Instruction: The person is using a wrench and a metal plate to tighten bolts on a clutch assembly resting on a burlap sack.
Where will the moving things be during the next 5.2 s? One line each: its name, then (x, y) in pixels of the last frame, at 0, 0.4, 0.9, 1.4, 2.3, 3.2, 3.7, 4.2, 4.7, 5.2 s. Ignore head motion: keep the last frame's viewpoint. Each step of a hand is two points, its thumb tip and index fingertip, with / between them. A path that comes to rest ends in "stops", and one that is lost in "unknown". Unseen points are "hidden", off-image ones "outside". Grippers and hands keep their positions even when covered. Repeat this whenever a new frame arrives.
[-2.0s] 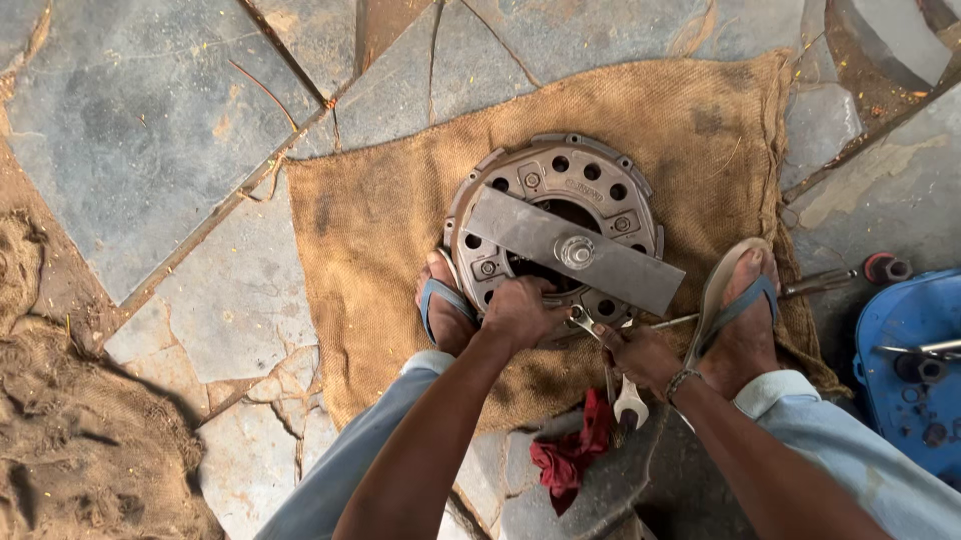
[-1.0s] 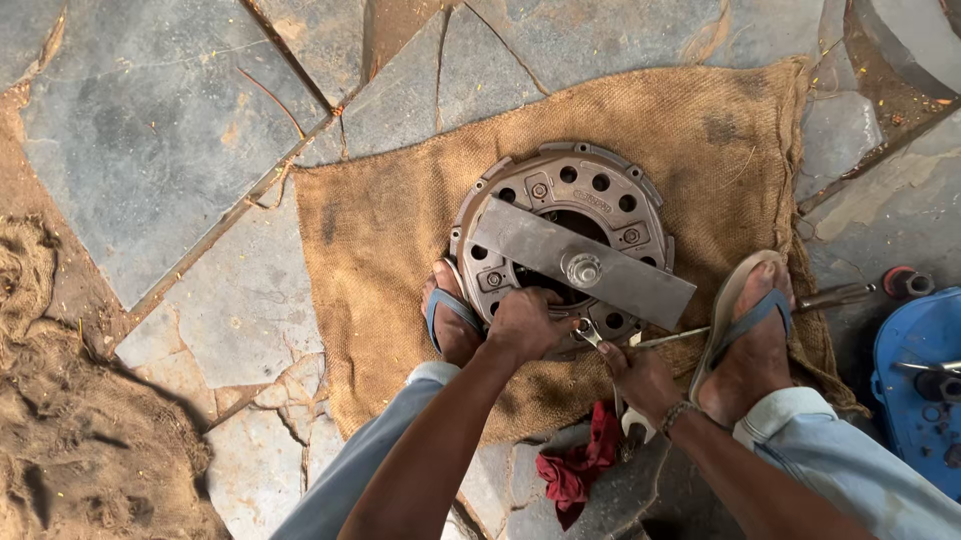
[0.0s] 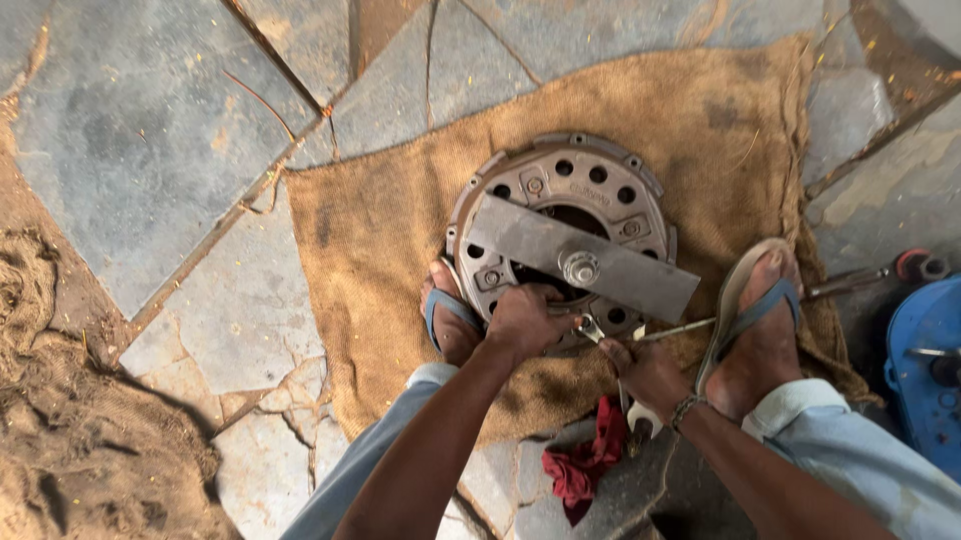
silver ring wrench: (619, 355) (589, 369) (641, 447) outside outside hidden hidden hidden hidden (886, 395)
large open-ended spanner: (643, 411) (643, 411) (643, 411) (643, 411) (643, 411) (637, 359) (615, 356) (664, 454) (782, 372) (750, 350)
red rag: (586, 462) (586, 462) (586, 462) (599, 475) (560, 443) (586, 484) stops
left hand: (585, 320)/(558, 296) (583, 319)/(561, 303) (575, 403)/(556, 382) outside/(593, 510) (639, 418)/(624, 386) (643, 378)/(597, 358) (614, 392)/(585, 365) (650, 480)/(633, 463) (722, 435)/(717, 402) (502, 303)/(457, 233)
right hand: (600, 343)/(612, 379) (587, 351)/(576, 374) (650, 396)/(631, 415) outside outside outside outside/(959, 484) outside outside (861, 359)/(811, 355)

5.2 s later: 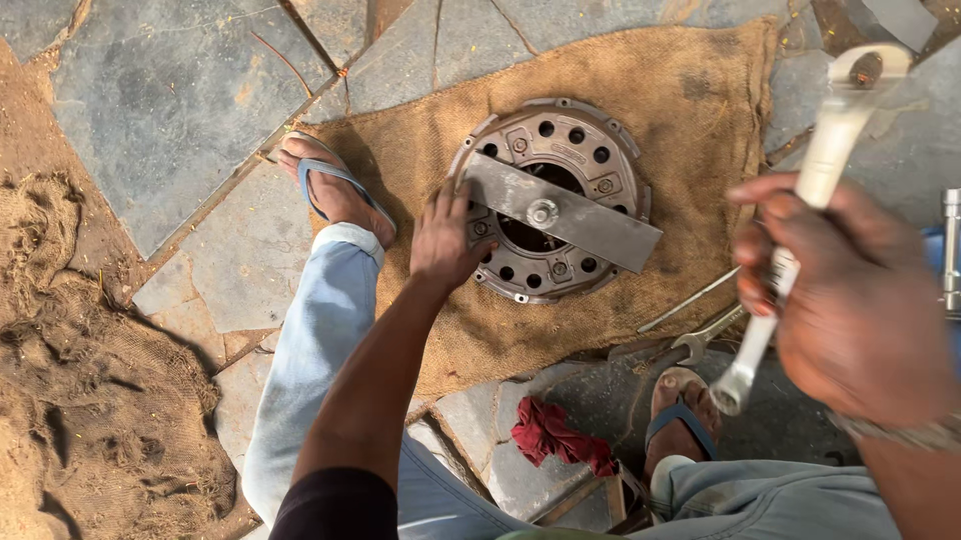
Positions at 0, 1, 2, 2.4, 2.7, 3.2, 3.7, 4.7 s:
round clutch assembly with bolted metal plate: (550, 201) (548, 199) (554, 208) (570, 206) (569, 213) (578, 202) (564, 208) (574, 202)
silver ring wrench: (796, 240) (548, 121) (522, 143) (523, 142) (523, 150) (513, 220) (524, 244) (538, 236)
left hand: (495, 245)/(458, 177) (495, 214)/(481, 152) (535, 259)/(468, 228) (456, 259)/(478, 278) (456, 247)/(476, 257) (467, 225)/(445, 220) (462, 190)/(469, 197) (487, 204)/(482, 209)
right hand: (778, 213)/(740, 213) (553, 136)/(552, 141) (522, 144)/(522, 153) (517, 150)/(517, 157) (519, 156)/(515, 160) (513, 224)/(507, 222) (526, 245)/(543, 260) (556, 250)/(570, 272)

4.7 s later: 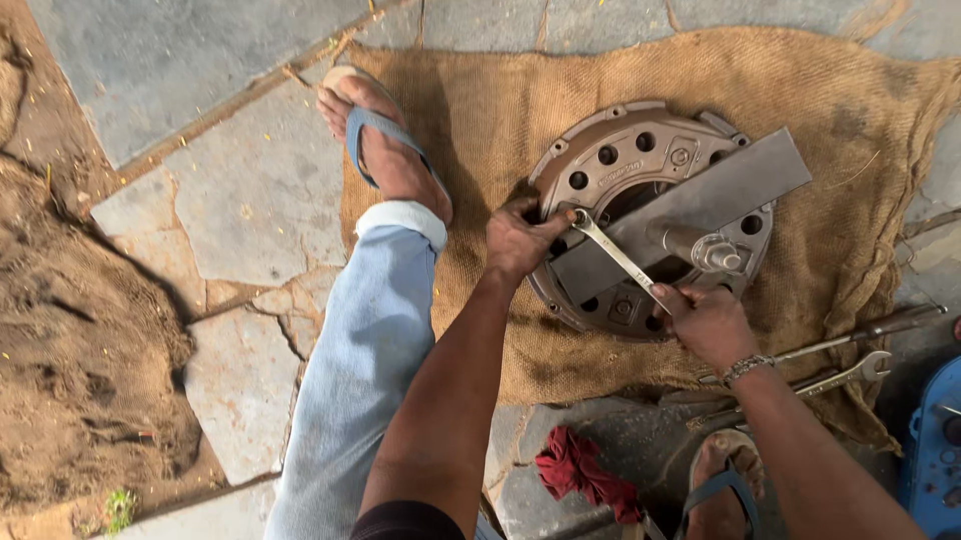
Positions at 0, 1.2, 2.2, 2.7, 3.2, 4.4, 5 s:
silver ring wrench: (631, 268) (614, 273) (607, 273) (606, 279) (619, 270) (570, 287) (560, 279)
left hand: (576, 214)/(562, 215) (569, 220)/(552, 218) (564, 217)/(545, 214) (571, 225)/(544, 221) (572, 216)/(548, 216) (549, 203)/(555, 204) (568, 216)/(550, 214)
right hand: (653, 293)/(659, 319) (631, 299)/(633, 330) (624, 305)/(631, 344) (622, 293)/(615, 325) (648, 291)/(653, 336) (567, 307)/(546, 329) (545, 296)/(533, 323)

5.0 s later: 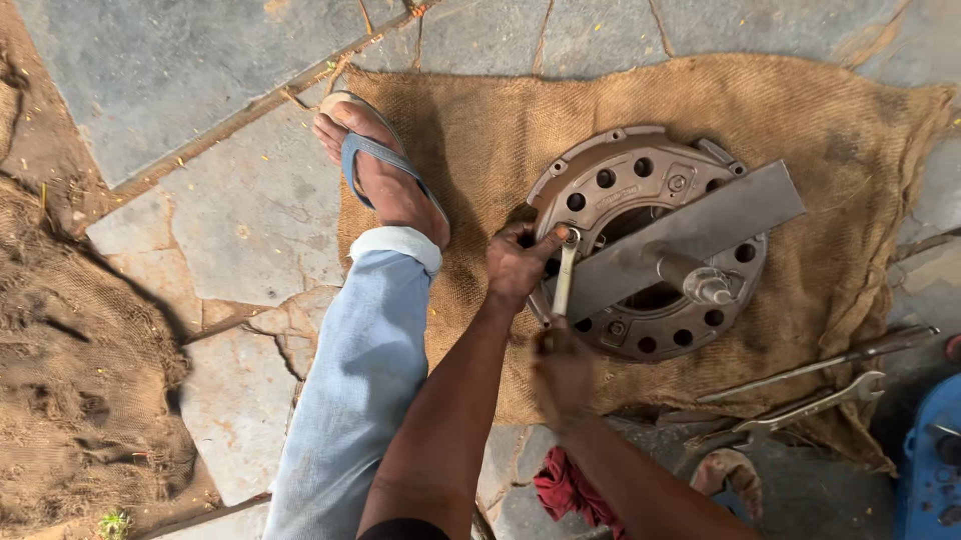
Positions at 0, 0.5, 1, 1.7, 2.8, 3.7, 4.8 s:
silver ring wrench: (562, 297) (633, 277) (566, 300) (559, 297) (605, 296) (610, 300) (602, 296)
right hand: (547, 315)/(536, 341) (647, 291)/(660, 332) (560, 323)/(535, 343) (557, 322)/(536, 345) (612, 337)/(616, 356) (618, 331)/(619, 334) (615, 313)/(613, 349)

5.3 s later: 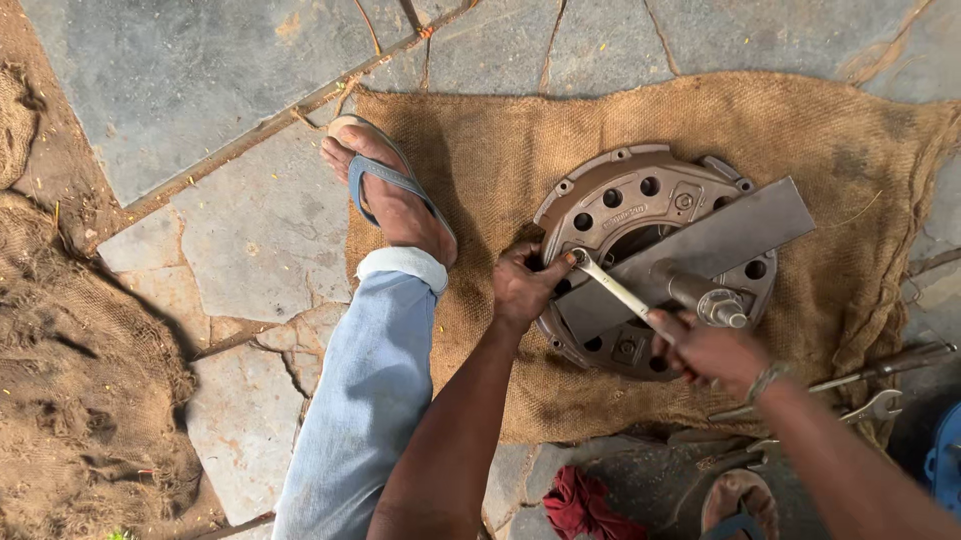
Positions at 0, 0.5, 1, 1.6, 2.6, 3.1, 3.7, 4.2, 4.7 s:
silver ring wrench: (631, 301) (581, 325) (576, 316) (622, 309) (591, 322) (594, 312) (625, 304) (627, 302) (592, 326)
right hand: (651, 318)/(659, 361) (592, 352)/(571, 380) (589, 340)/(576, 368) (630, 329)/(631, 361) (594, 366)/(591, 373) (608, 337)/(602, 363) (647, 325)/(655, 356) (659, 327)/(664, 366) (602, 367)/(593, 390)

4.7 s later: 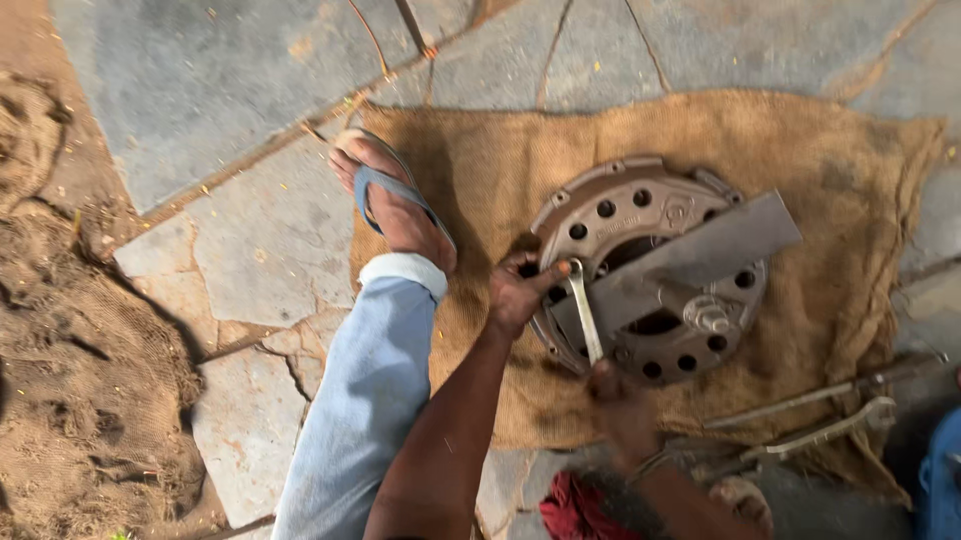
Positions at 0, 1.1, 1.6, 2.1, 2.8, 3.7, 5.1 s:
silver ring wrench: (590, 330) (587, 318) (637, 301) (624, 316) (629, 303) (629, 316) (615, 318)
left hand: (567, 269)/(554, 263) (537, 254)/(538, 255) (566, 267)/(552, 261) (563, 267)/(547, 261) (552, 260)/(541, 258) (566, 268)/(554, 266) (562, 264)/(545, 258)
right hand: (599, 369)/(592, 393) (601, 357)/(603, 378) (673, 327)/(685, 363) (659, 345)/(657, 364) (660, 329)/(669, 366) (657, 340)/(662, 367) (650, 349)/(644, 369)

